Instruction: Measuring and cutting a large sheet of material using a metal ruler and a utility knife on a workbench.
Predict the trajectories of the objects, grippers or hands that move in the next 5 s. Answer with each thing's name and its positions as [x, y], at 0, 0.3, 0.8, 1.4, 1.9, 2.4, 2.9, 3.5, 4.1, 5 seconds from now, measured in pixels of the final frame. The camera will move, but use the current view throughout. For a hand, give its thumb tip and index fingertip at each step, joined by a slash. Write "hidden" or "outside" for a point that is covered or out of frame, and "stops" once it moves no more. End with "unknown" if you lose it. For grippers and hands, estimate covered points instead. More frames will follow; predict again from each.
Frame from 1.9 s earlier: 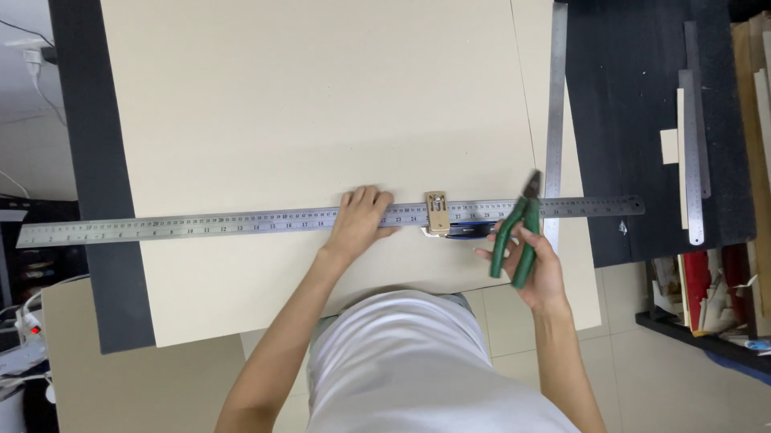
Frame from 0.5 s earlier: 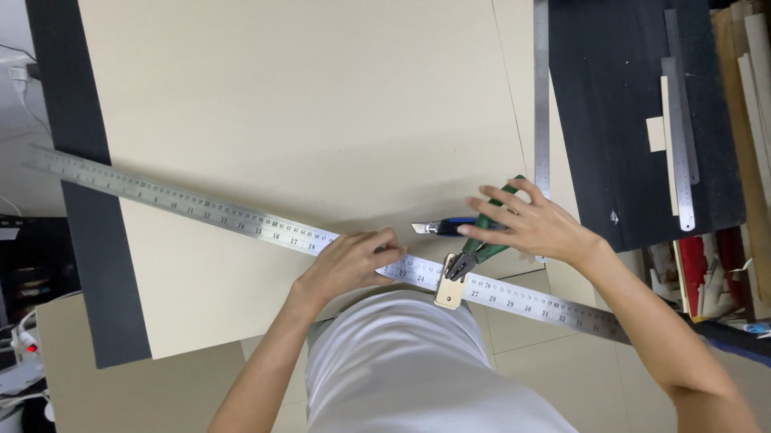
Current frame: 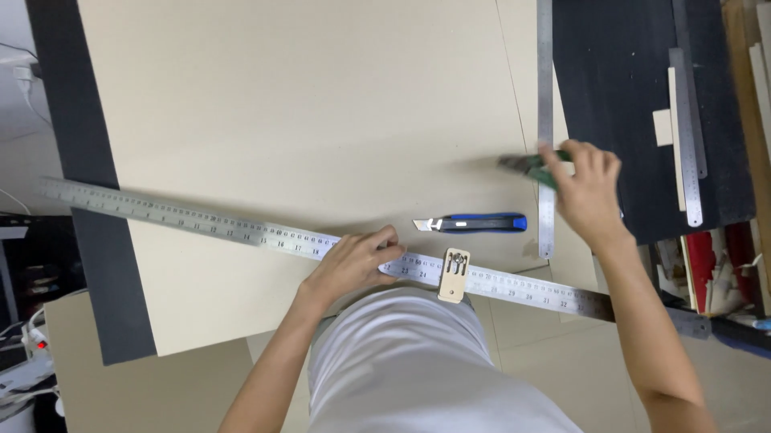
long steel ruler: [349, 253] [341, 249] [343, 252] [337, 253] [329, 251] [330, 250] [337, 254] [335, 256] [340, 252] [380, 246]
brass ruler stop: [454, 275] [451, 250] [453, 237] [455, 240] [452, 242] [445, 243] [453, 248] [453, 250] [434, 251] [465, 244]
green-handled pliers: [538, 167] [582, 164] [573, 184] stops
left hand: [393, 280]/[398, 263] [389, 258]/[389, 243] [393, 264]/[392, 240] [392, 266]/[391, 244] [388, 265]/[386, 244] [389, 264]/[387, 242] [400, 268]/[397, 247] [398, 270]/[396, 247] [405, 267]/[403, 246] [363, 260]/[365, 236]
right hand: [566, 171]/[538, 149] [563, 182]/[595, 154] [450, 227]/[452, 216] [452, 281]/[449, 204] [461, 278]/[447, 212] [452, 278]/[442, 214] [457, 236]/[450, 226] [459, 285]/[445, 220] [435, 282]/[423, 227] [461, 273]/[456, 216]

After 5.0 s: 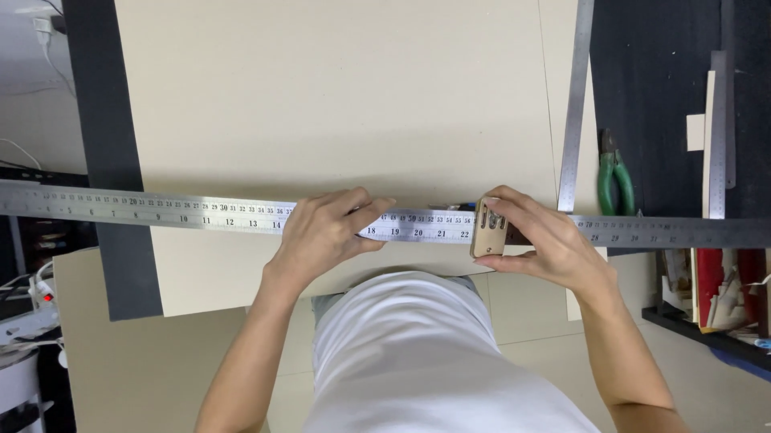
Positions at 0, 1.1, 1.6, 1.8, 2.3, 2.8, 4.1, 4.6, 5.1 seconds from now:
long steel ruler: [401, 225] [419, 227] [420, 235] [431, 236] [428, 235] [433, 243] [439, 242] [441, 240] [449, 238]
brass ruler stop: [489, 230] [471, 229] [464, 237] [472, 233] [458, 234] [460, 241] [467, 242] [469, 240] [478, 236]
left hand: [381, 238]/[386, 213] [389, 243]/[395, 215] [390, 248]/[394, 227] [401, 255]/[406, 228] [399, 258]/[402, 227] [406, 264]/[413, 229] [409, 264]/[420, 223] [411, 259]/[419, 222] [417, 261]/[427, 219]
right hand: [481, 260]/[484, 200] [479, 264]/[480, 192] [469, 267]/[462, 203] [482, 263]/[469, 197] [467, 271]/[450, 192] [460, 277]/[461, 199] [468, 275]/[470, 198] [469, 271]/[469, 198] [447, 260]/[474, 190]

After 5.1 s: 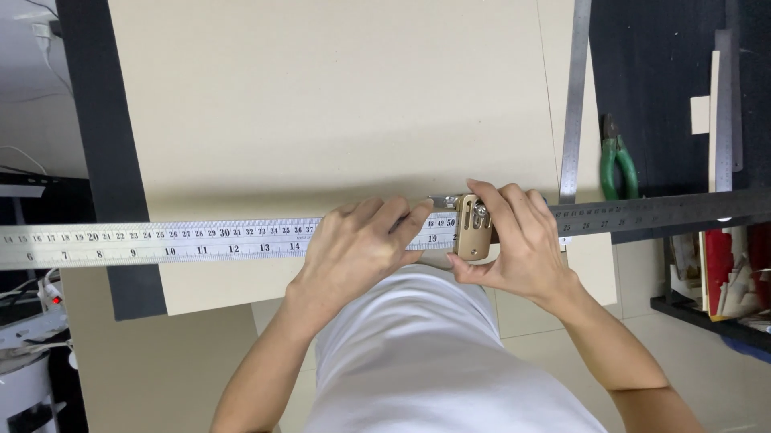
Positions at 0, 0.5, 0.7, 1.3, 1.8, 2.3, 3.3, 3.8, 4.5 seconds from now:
brass ruler stop: [473, 227] [473, 228] [474, 228] [470, 226] [460, 235] [459, 232] [456, 234] [468, 231] [468, 219]
right hand: [444, 251]/[469, 183] [442, 248]/[469, 184] [442, 249]/[468, 185] [463, 265]/[463, 179] [451, 266]/[454, 197] [453, 263]/[454, 192] [457, 234]/[468, 195] [476, 218]/[471, 202] [454, 235]/[457, 247]

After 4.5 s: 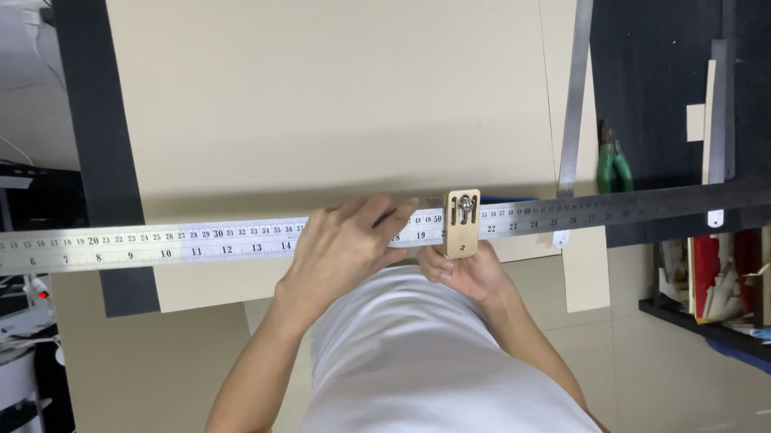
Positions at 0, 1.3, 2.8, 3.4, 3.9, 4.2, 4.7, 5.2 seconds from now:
long steel ruler: [434, 226] [433, 222] [436, 229] [434, 229] [424, 228] [414, 235] [408, 228] [407, 226]
brass ruler stop: [461, 224] [462, 217] [464, 226] [461, 226] [448, 226] [433, 232] [427, 224] [425, 225]
left hand: [409, 252]/[409, 215] [405, 246]/[409, 208] [403, 253]/[415, 211] [399, 255]/[414, 210] [400, 256]/[404, 216] [422, 246]/[421, 231] [421, 225]/[418, 220] [415, 224]/[415, 217]
right hand: [449, 239]/[452, 252] [488, 273]/[504, 211] [460, 256]/[466, 192] [459, 255]/[462, 192] [450, 253]/[447, 196] [436, 257]/[429, 211] [435, 227]/[421, 207] [415, 205]/[434, 204]

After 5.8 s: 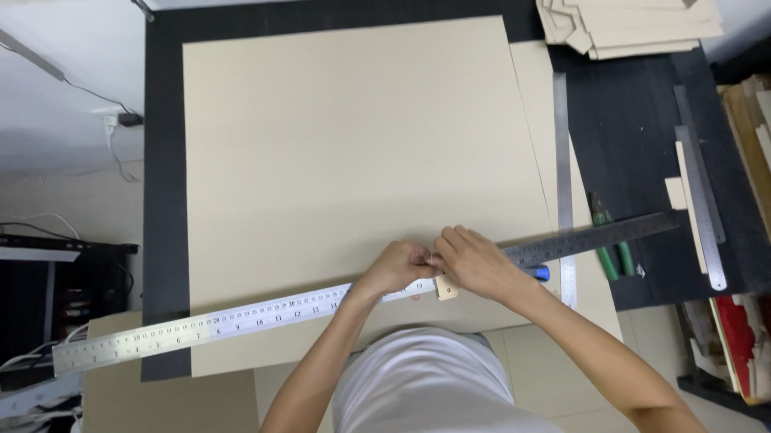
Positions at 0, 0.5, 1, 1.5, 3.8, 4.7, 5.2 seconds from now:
long steel ruler: [428, 281] [428, 272] [423, 264] [429, 264] [449, 276] [496, 164] [329, 226]
brass ruler stop: [446, 280] [445, 274] [443, 259] [448, 262] [486, 284] [603, 108] [350, 205]
left hand: [437, 277]/[437, 270] [438, 274]/[436, 266] [437, 270]/[436, 257] [430, 265]/[421, 259] [443, 278]/[471, 278] [609, 235]/[589, 117] [338, 228]/[354, 211]
right hand: [433, 258]/[444, 255] [448, 261]/[448, 255] [441, 248]/[452, 239] [441, 237]/[454, 248] [684, 328]/[644, 308] [460, 248]/[455, 200] [377, 299]/[369, 255]

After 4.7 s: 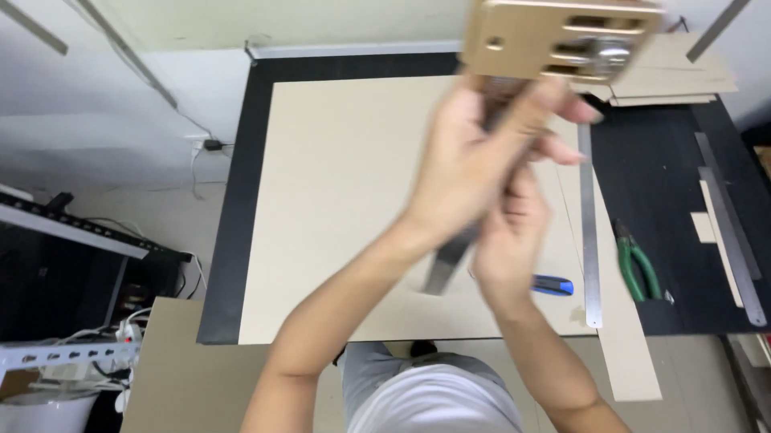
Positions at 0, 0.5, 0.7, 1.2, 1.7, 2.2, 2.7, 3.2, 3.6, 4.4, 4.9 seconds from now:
long steel ruler: [508, 96] [401, 140] [353, 185] [276, 208] [234, 218] [244, 221] [243, 221] [243, 219] [242, 218] [243, 221] [248, 220]
brass ruler stop: [557, 38] [415, 126] [366, 183] [267, 208] [223, 220] [232, 224] [231, 223] [231, 221] [230, 221] [232, 223] [236, 222]
blue utility knife: [534, 284] [534, 284] [520, 277] [529, 363] [500, 342] [492, 343] [495, 346] [504, 355] [515, 350] [577, 240] [575, 207]
large beige cardboard sheet: [407, 192] [407, 192] [407, 192] [394, 191] [382, 185] [378, 185] [381, 184] [383, 184] [381, 184] [393, 193] [402, 199]
left hand: [558, 93]/[559, 58] [409, 130]/[415, 139] [370, 188]/[367, 192] [275, 201]/[276, 208] [230, 213]/[227, 224] [244, 215]/[232, 224] [243, 215]/[230, 223] [242, 215]/[230, 222] [242, 214]/[229, 223] [247, 213]/[233, 226] [248, 212]/[235, 226]
right hand: [485, 172]/[484, 147] [412, 269]/[409, 233] [516, 304]/[517, 271] [518, 331]/[519, 350] [487, 327]/[498, 337] [480, 323]/[503, 332] [484, 329]/[504, 334] [494, 340]/[507, 343] [501, 336]/[519, 337] [570, 234]/[595, 227] [562, 207]/[575, 207]

